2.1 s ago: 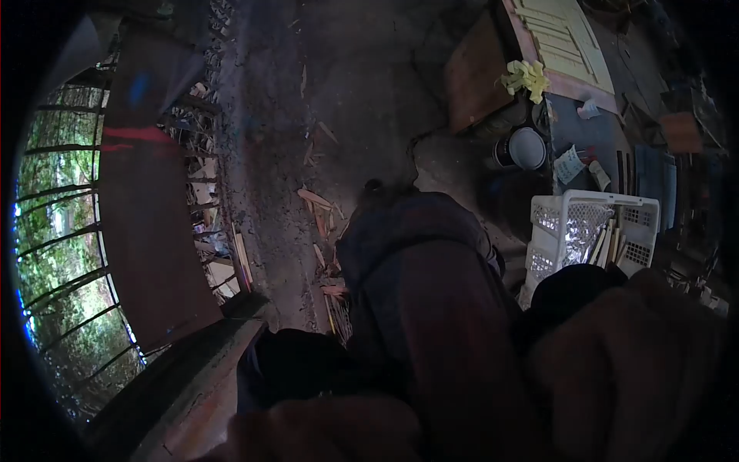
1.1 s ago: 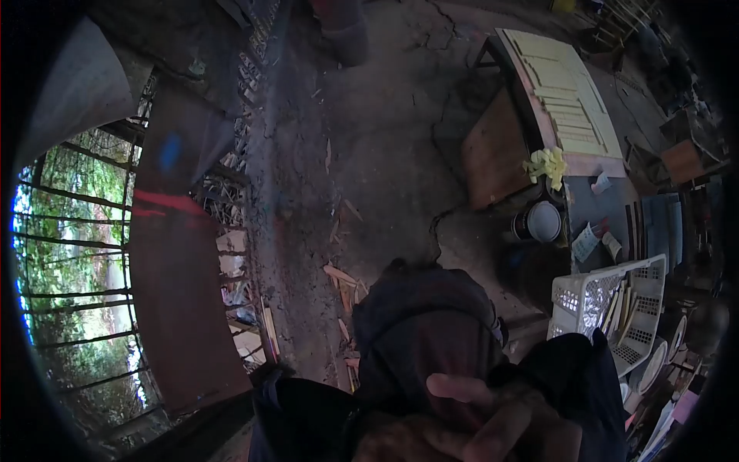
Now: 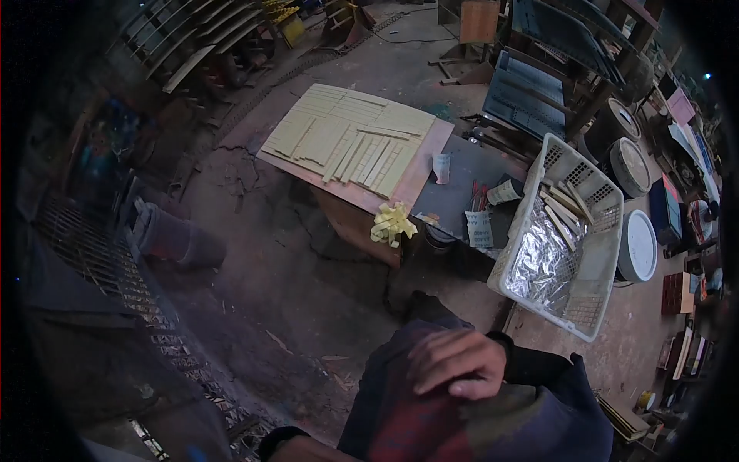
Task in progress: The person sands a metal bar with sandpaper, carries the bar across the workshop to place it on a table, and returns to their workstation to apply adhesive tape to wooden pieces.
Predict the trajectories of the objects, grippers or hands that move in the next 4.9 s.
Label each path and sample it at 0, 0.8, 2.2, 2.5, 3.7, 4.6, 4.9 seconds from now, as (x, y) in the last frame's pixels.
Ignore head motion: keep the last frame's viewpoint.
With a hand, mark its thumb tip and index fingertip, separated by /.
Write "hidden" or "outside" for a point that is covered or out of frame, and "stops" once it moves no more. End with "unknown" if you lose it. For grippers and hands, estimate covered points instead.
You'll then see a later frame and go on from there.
sandpaper piece with printed back: (479, 229) (479, 229) (476, 222) (486, 210) (501, 191) stops
flat bar with end holes: (396, 169) (396, 169) (396, 169) (396, 169) (396, 169) (372, 200) (379, 223)
flat bar covered in yellow tape: hidden hidden hidden hidden (384, 165) (373, 218) (382, 237)
left hand: outside (337, 271)/(331, 276) (379, 202)/(375, 204) (372, 206)/(368, 208) (324, 207)/(321, 210) (376, 187)/(387, 189) (383, 215)/(389, 226)
right hand: (444, 382)/(427, 388) (408, 278)/(415, 281) (482, 230)/(486, 221) (493, 218)/(496, 207) (393, 163)/(410, 154) (380, 181)/(394, 164) (405, 202)/(417, 190)

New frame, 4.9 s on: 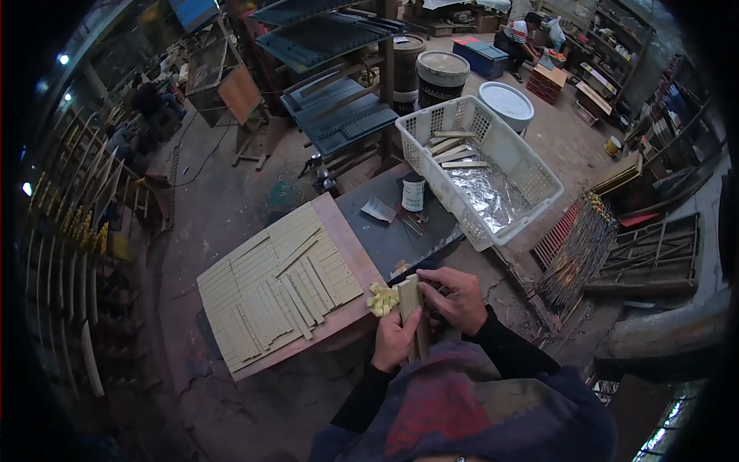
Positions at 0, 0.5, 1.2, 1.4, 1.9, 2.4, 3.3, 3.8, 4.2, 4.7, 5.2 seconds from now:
flat bar with end holes: (418, 316) (458, 316) (482, 293) (483, 293) (484, 291) (481, 297) (486, 291) (486, 294) (473, 304) stops
flat bar covered in yellow tape: (409, 319) (431, 320) (445, 313) (445, 315) (446, 316) (450, 322) (446, 316) (445, 314) (440, 314) (432, 317) (428, 314)
left hand: (418, 310)/(426, 309) (452, 312)/(456, 310) (470, 294)/(477, 296) (465, 291)/(476, 294) (463, 292)/(476, 293) (474, 301)/(479, 305) (474, 296)/(480, 300) (472, 295)/(481, 296) (461, 300)/(469, 299) (452, 303)/(463, 302) (450, 302)/(464, 300)
right hand: (426, 287)/(422, 271) (459, 287)/(463, 274) (480, 267)/(482, 254) (481, 266)/(481, 254) (482, 265)/(483, 252) (485, 275)/(485, 262) (487, 270)/(488, 256) (485, 268)/(488, 253) (476, 272)/(475, 260) (467, 274)/(466, 263) (470, 274)/(470, 255)

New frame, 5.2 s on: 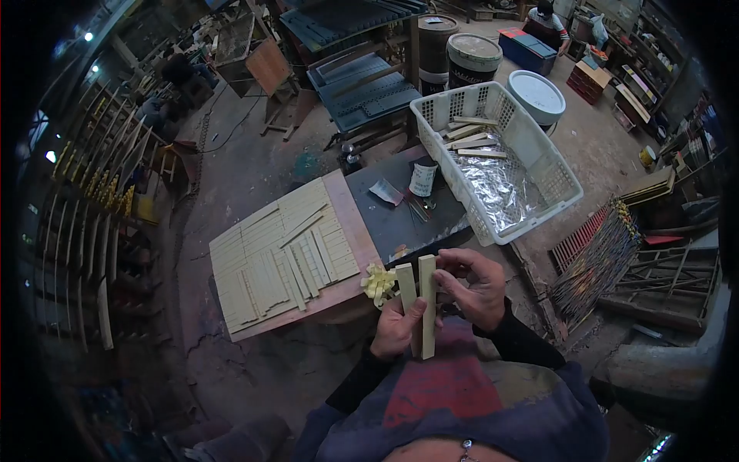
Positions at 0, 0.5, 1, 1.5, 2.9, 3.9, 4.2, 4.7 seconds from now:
flat bar with end holes: (427, 305) (429, 301) (436, 300) (432, 300) (434, 288) stops
left hand: (418, 299)/(436, 300) (427, 304)/(436, 291) (434, 306)/(440, 284) (432, 303)/(441, 296) (429, 291)/(442, 291) (434, 293)/(443, 292) stops
right hand: (441, 274)/(443, 255) (445, 271)/(447, 263) (452, 272)/(454, 266) (448, 272)/(450, 265) (443, 259)/(448, 251) stops

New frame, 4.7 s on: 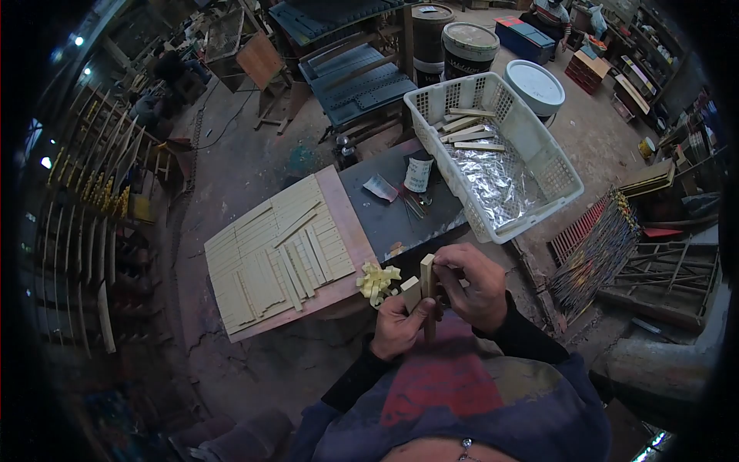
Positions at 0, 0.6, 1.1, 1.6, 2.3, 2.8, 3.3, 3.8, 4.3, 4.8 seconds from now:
left hand: (429, 300)/(438, 300) (428, 298)/(439, 295) (428, 297)/(438, 299) (429, 300)/(435, 285) (420, 294)/(426, 272) (422, 293)/(429, 276) stops

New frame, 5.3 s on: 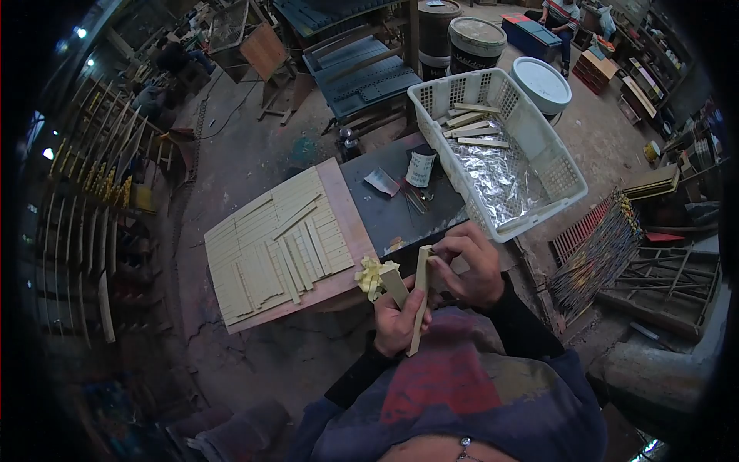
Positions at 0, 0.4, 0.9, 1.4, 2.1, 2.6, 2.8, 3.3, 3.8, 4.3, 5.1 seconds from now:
flat bar with end holes: (419, 298) (417, 298) (413, 292) (389, 280) (342, 268) (289, 316) (275, 328) (250, 347) (271, 346) (333, 317) hidden
flat bar covered in yellow tape: (400, 296) (397, 293) (394, 287) (369, 268) (316, 266) (286, 320) (273, 332) (249, 350) (265, 351) (322, 320) (353, 334)
strip of yellow masking tape: (419, 298) (417, 298) (417, 267) (396, 280) (388, 309) (357, 353) (335, 360) (361, 344) (365, 281) (361, 273) hidden
left hand: (415, 290)/(426, 272) (413, 288)/(426, 277) (401, 278)/(422, 267) (369, 261)/(388, 250) (316, 257)/(336, 250) (263, 314)/(276, 300) (251, 325)/(266, 313) (227, 346)/(239, 336) (248, 339)/(258, 319) (313, 304)/(330, 300) (331, 318)/(356, 314)
right hand: (435, 258)/(441, 245) (434, 254)/(440, 246) (429, 265)/(436, 255) (414, 290)/(417, 288) (430, 321)/(429, 322) (410, 355)/(409, 359) (390, 363)/(387, 366) (366, 328)/(363, 325) (371, 270)/(366, 261) (363, 267)/(365, 254) (438, 192)/(432, 186)

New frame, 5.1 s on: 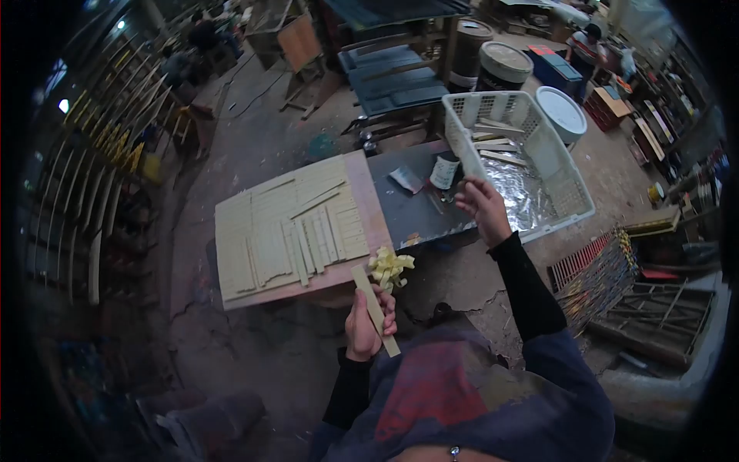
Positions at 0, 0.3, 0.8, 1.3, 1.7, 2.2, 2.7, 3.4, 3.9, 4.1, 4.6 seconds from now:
flat bar covered in yellow tape: (375, 310) (356, 328) (318, 351) (277, 339) (280, 371) (282, 376) (285, 375) (275, 375) (269, 380) (266, 380) (261, 380)
left hand: (355, 290)/(381, 290) (334, 309)/(366, 307) (309, 340)/(326, 324) (256, 366)/(244, 347) (268, 369)/(259, 347) (282, 373)/(267, 352) (289, 374)/(271, 353) (283, 377)/(267, 355) (278, 383)/(260, 362) (277, 383)/(258, 362) (271, 384)/(252, 363)
right hand: (471, 184)/(465, 179) (361, 293)/(352, 278) (316, 323)/(312, 312) (320, 311)/(318, 298) (294, 346)/(285, 340) (283, 364)/(264, 359) (290, 367)/(271, 362) (285, 371)/(263, 370) (280, 375)/(257, 372) (278, 377)/(254, 378) (274, 377)/(251, 379)

